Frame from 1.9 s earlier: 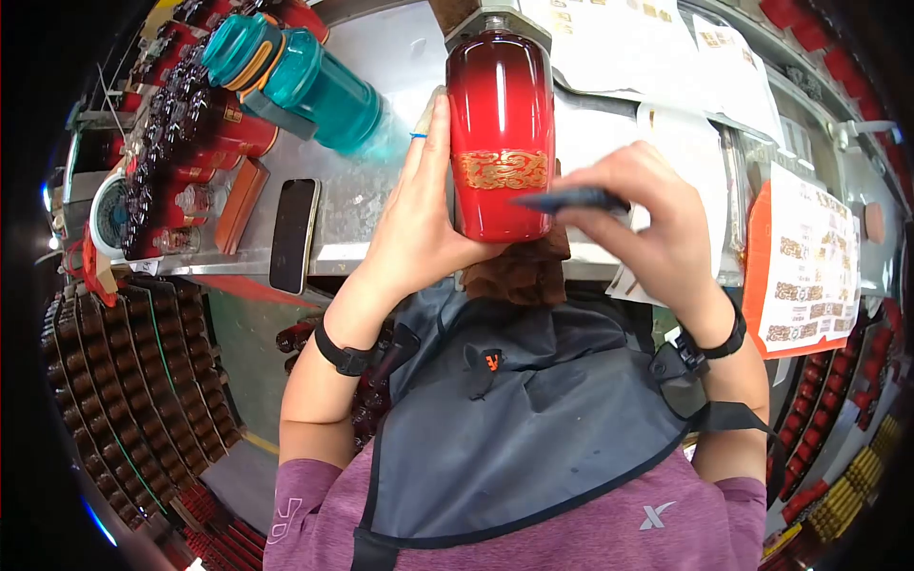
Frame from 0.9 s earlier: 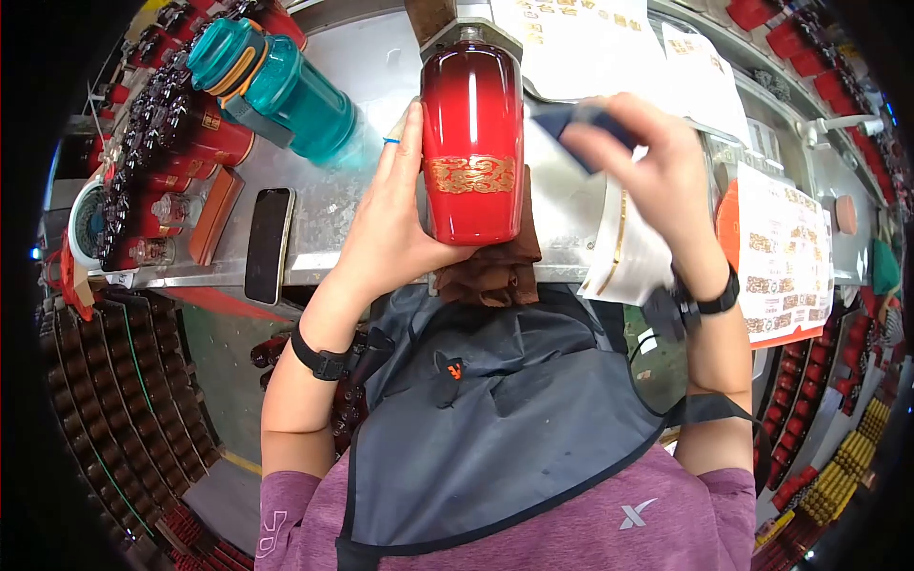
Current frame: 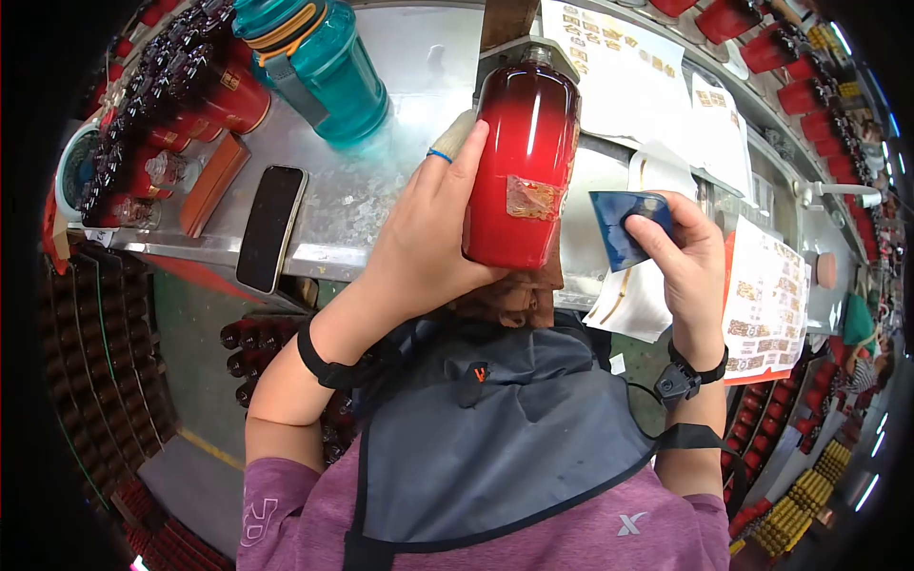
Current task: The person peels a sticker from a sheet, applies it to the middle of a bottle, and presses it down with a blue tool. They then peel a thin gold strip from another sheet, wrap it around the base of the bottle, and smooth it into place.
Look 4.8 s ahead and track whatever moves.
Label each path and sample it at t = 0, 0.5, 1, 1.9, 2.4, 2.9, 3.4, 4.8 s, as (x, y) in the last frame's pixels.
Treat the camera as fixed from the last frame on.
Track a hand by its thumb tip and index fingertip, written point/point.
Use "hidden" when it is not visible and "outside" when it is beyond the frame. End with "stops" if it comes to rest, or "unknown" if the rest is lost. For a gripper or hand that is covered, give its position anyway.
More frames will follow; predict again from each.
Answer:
blue squeegee card: (630, 227) (597, 231) (586, 235) (623, 229) (625, 230) (616, 229) (602, 215) (556, 252)
gold patterned band sticker: (533, 198) (565, 202) (526, 199) stops
left hand: (509, 251)/(490, 121) (514, 260)/(496, 138) (534, 243)/(497, 187) (513, 198)/(484, 128) (502, 189)/(485, 133) (506, 202)/(478, 134) (497, 209)/(470, 135) (527, 278)/(467, 129)
right hand: (630, 221)/(632, 200) (593, 221)/(592, 208) (571, 237)/(585, 215) (628, 213)/(624, 196) (632, 217)/(625, 197) (614, 231)/(618, 201) (597, 234)/(595, 201) (579, 273)/(549, 238)

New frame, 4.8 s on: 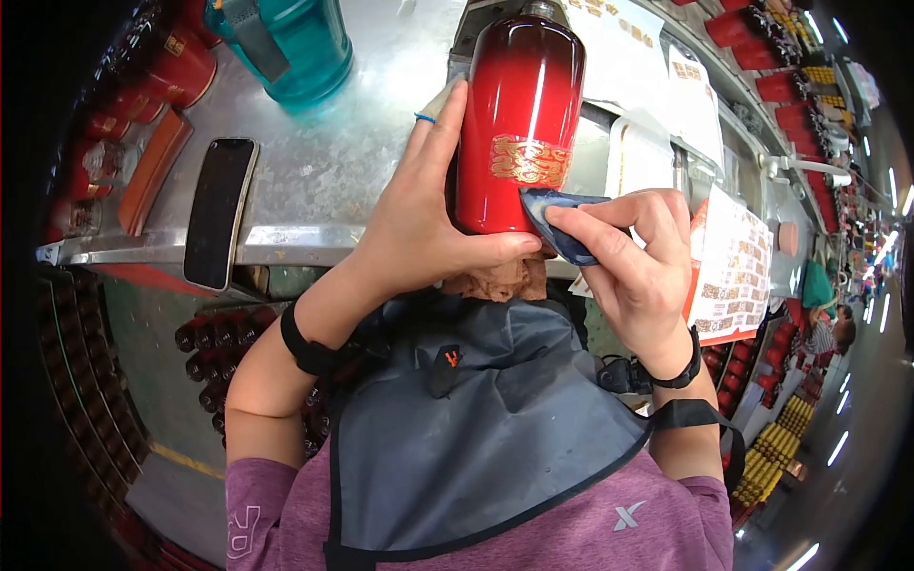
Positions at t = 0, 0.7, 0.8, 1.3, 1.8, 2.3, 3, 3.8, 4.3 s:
blue squeegee card: (566, 221) (566, 85) (550, 79) (544, 93) (557, 71) (618, 85) (600, 199) (609, 178) (608, 174)
gold patterned band sticker: (530, 160) (526, 161) (526, 160) (526, 163) (530, 164) (527, 165) (527, 172) (549, 165) (532, 162)
left hand: (527, 250)/(459, 83) (500, 223)/(467, 105) (490, 208)/(469, 107) (494, 182)/(471, 128) (499, 150)/(485, 134) (499, 150)/(484, 140) (491, 171)/(484, 151) (536, 181)/(512, 174) (494, 172)/(470, 160)
right hand: (587, 244)/(563, 207) (554, 57)/(527, 28) (540, 51)/(510, 26) (533, 66)/(499, 58) (550, 33)/(515, 26) (620, 16)/(578, 42) (532, 155)/(515, 128) (542, 104)/(524, 96) (542, 94)/(522, 92)

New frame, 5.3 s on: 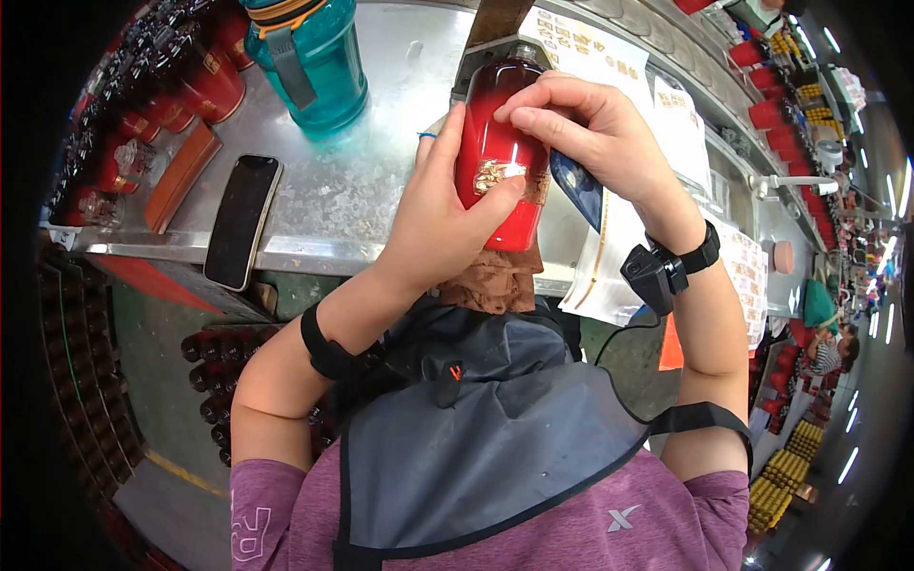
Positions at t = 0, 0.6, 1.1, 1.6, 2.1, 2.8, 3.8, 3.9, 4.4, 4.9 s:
blue squeegee card: hidden (578, 179) (576, 177) (570, 161) (546, 231) (589, 220) (538, 214) (527, 216) (538, 195) (532, 209)
gold patterned band sticker: (510, 181) (514, 182) (518, 182) (510, 180) (512, 179) (529, 181) stops
left hand: (513, 183)/(458, 111) (482, 162)/(462, 117) (489, 170)/(464, 121) (514, 266)/(472, 114) (513, 256)/(475, 110) (507, 243)/(479, 112) (505, 235)/(479, 115) unknown

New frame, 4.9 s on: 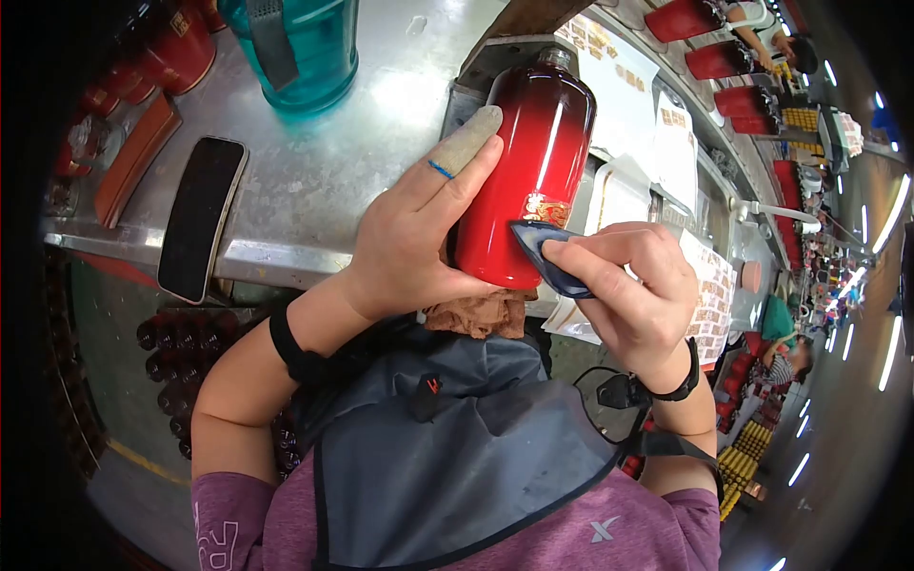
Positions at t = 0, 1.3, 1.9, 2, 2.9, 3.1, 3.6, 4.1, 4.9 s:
blue squeegee card: (553, 254) (592, 225) (612, 235) (568, 244) (561, 255) (571, 250) (635, 223) (541, 310) (590, 240)
gold patterned band sticker: (547, 211) (541, 216) (535, 216) (532, 211) (534, 213) (532, 213) (529, 215) (506, 209) (513, 209)
left hand: (508, 272)/(507, 139) (506, 270)/(508, 133) (496, 277)/(489, 131) (496, 275)/(489, 129) (496, 273)/(488, 128) (493, 271)/(485, 128) (495, 278)/(484, 131) (499, 277)/(518, 150) (503, 276)/(501, 126)
right hand: (588, 270)/(573, 231) (595, 230)/(606, 199) (620, 250)/(621, 213) (593, 276)/(588, 237) (590, 281)/(585, 243) (591, 275)/(588, 240) (619, 231)/(629, 201) (570, 323)/(561, 289) (584, 248)/(592, 220)

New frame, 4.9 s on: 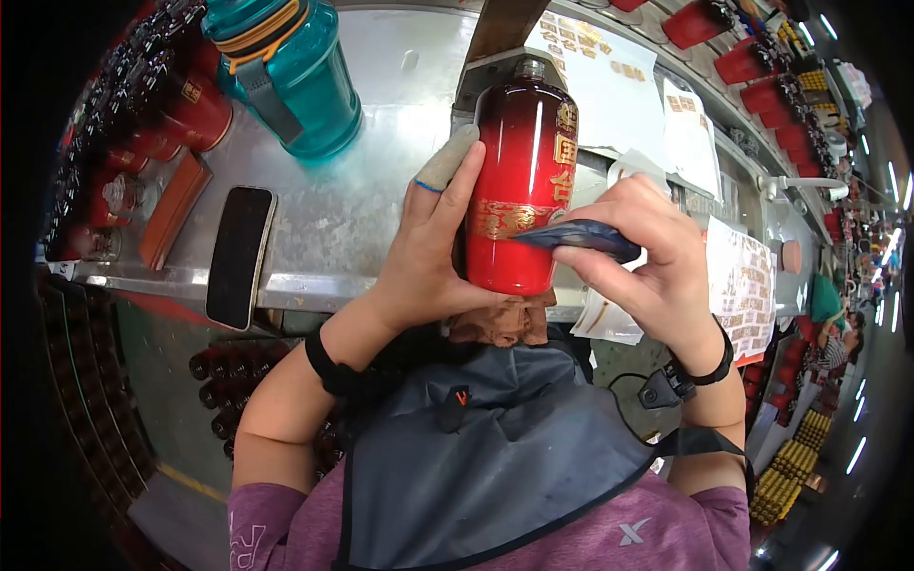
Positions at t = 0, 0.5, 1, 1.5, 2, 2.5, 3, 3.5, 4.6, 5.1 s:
blue squeegee card: (578, 238) (590, 178) (602, 174) (586, 205) (619, 201) (614, 151) (584, 184) (727, 256) (755, 295) hidden
gold patterned band sticker: (510, 220) (508, 221) (510, 222) (507, 221) (503, 220) (514, 221) (513, 220) (483, 217) hidden hidden
left hand: (515, 285)/(480, 145) (515, 284)/(481, 145) (512, 287)/(478, 146) (514, 284)/(478, 145) (510, 280)/(474, 147) (510, 282)/(488, 161) (509, 284)/(483, 155) (505, 285)/(474, 154) (528, 274)/(499, 152) (528, 276)/(485, 149)
right hand: (575, 247)/(576, 218) (572, 215)/(579, 185) (583, 210)/(588, 180) (585, 218)/(590, 191) (602, 212)/(613, 184) (591, 184)/(599, 150) (591, 201)/(593, 170) (747, 237)/(732, 219) (757, 264)/(754, 252) (729, 244)/(726, 227)

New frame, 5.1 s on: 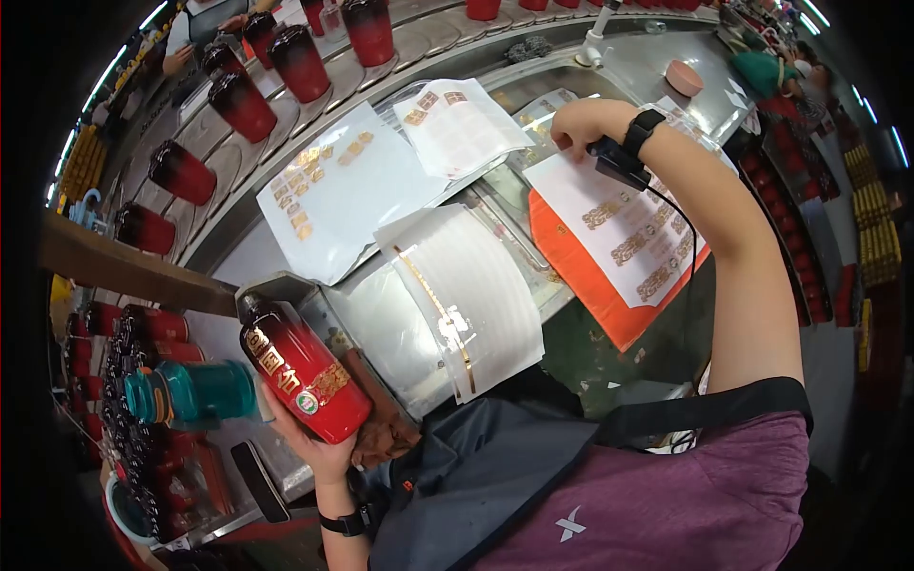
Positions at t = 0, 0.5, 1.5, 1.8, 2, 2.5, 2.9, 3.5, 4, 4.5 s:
blue squeegee card: hidden hidden (426, 439) (365, 479) (382, 460) (382, 450) stops
clear sticker with small gold text: hidden hidden (373, 414) (322, 451) (334, 430) (333, 416) stops
left hand: (358, 411)/(261, 381) (358, 410)/(261, 385) (353, 423)/(267, 379) (353, 426)/(266, 384) (355, 436)/(267, 388) (326, 424)/(279, 378) (331, 428)/(276, 381) (320, 425)/(277, 381) (314, 424)/(280, 379) (318, 422)/(284, 377)
right hand: (580, 161)/(566, 148) (547, 131)/(544, 126) (389, 405)/(377, 403) (322, 443)/(319, 432) (334, 418)/(336, 410) stops

